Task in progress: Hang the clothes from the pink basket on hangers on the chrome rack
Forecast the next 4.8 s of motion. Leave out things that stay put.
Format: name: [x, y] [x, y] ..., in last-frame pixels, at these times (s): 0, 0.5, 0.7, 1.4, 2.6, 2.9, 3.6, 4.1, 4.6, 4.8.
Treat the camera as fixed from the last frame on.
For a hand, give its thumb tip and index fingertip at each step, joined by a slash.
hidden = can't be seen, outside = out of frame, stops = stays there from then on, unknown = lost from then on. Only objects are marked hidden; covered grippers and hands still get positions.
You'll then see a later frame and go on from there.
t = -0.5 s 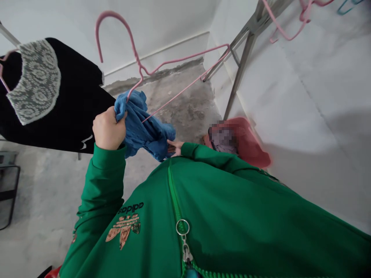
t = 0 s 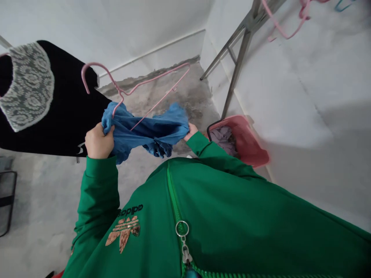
blue ruffled top: [148, 131] [155, 134] [157, 135] [152, 137] [155, 134] [155, 135] [174, 127] [168, 128] [158, 128] [157, 128]
pink hanger: [128, 100] [141, 121] [146, 120] [144, 121] [147, 120] [150, 114] [157, 111] [156, 105] [149, 102] [151, 107]
left hand: [113, 127]/[110, 130] [118, 137]/[117, 138] [120, 138]/[119, 141] unknown

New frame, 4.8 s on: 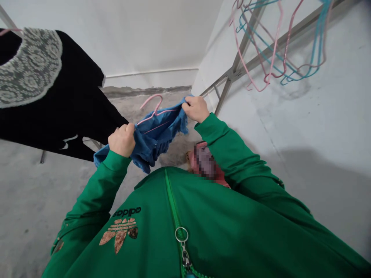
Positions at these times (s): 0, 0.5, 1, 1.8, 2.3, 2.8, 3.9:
blue ruffled top: [157, 135] [156, 136] [161, 137] [167, 141] [169, 135] [172, 134] [151, 131]
pink hanger: [155, 116] [156, 115] [177, 113] [182, 113] [190, 106] [185, 99] [137, 90]
left hand: [133, 129]/[133, 131] [133, 129]/[133, 131] [114, 129]/[117, 124] [140, 128]/[138, 118] [128, 123]/[129, 118] [153, 112]/[153, 109] [109, 95]/[110, 101]
right hand: [181, 104]/[182, 109] [162, 103]/[159, 100] [176, 75]/[184, 90] [183, 81]/[187, 98] [205, 59]/[207, 81] [199, 25]/[200, 69] [209, 114]/[206, 110]

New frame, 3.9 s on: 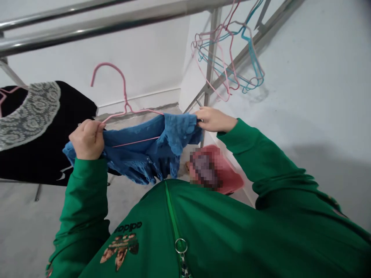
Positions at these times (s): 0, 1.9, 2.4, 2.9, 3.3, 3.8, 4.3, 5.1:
blue ruffled top: [145, 148] [86, 122] stops
pink hanger: [129, 116] [36, 82] stops
light grey garment: [204, 169] [204, 169] [204, 169] [208, 165] [213, 161] [196, 145] [146, 129] [144, 143]
left hand: [105, 124]/[106, 128] [121, 188]/[125, 187] [167, 182]/[166, 183] [187, 196]/[186, 193] [199, 182]/[197, 181] unknown
right hand: [191, 127]/[189, 123] [102, 144]/[105, 142] [197, 176]/[199, 176] [200, 165]/[204, 161] [206, 164]/[203, 166] [208, 170]/[201, 168] [153, 141]/[148, 139] [157, 121]/[150, 123]

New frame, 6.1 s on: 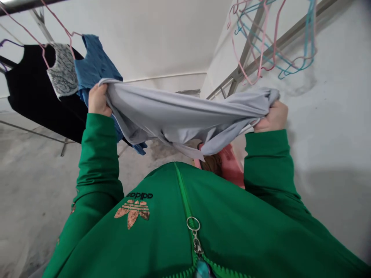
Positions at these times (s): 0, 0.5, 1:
light grey garment: [180, 120] [172, 111] hidden
left hand: [112, 79]/[106, 82] [94, 40]/[96, 49] unknown

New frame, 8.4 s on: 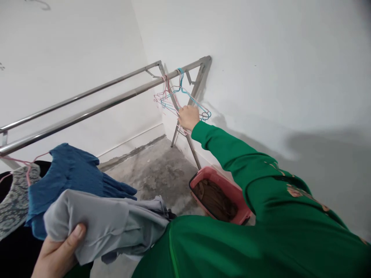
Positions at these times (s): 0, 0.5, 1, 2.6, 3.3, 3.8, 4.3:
light grey garment: [104, 224] [111, 219] [118, 215] [123, 216] [126, 191] [125, 181] [142, 196]
dark pink hanger: [173, 99] [173, 99] [173, 99] hidden [209, 176] [163, 227] [149, 200]
light pink hanger: [177, 112] [175, 107] [185, 104] [163, 105] stops
right hand: [178, 119]/[180, 114] [182, 109]/[181, 109] [206, 115]/[205, 117] unknown

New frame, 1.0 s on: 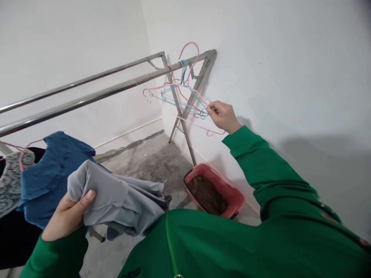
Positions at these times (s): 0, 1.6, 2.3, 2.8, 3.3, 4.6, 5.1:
light grey garment: [116, 201] [120, 202] [124, 179] [123, 170] [140, 186] [105, 178] [128, 189]
dark pink hanger: [181, 97] hidden [211, 163] [163, 209] [147, 188] [150, 146] [138, 152]
light pink hanger: [187, 97] [164, 98] stops
left hand: [106, 195]/[97, 173] [108, 196]/[102, 175] [115, 165]/[116, 156] [123, 162]/[120, 148] [138, 172]/[144, 162] [109, 171]/[103, 154] unknown

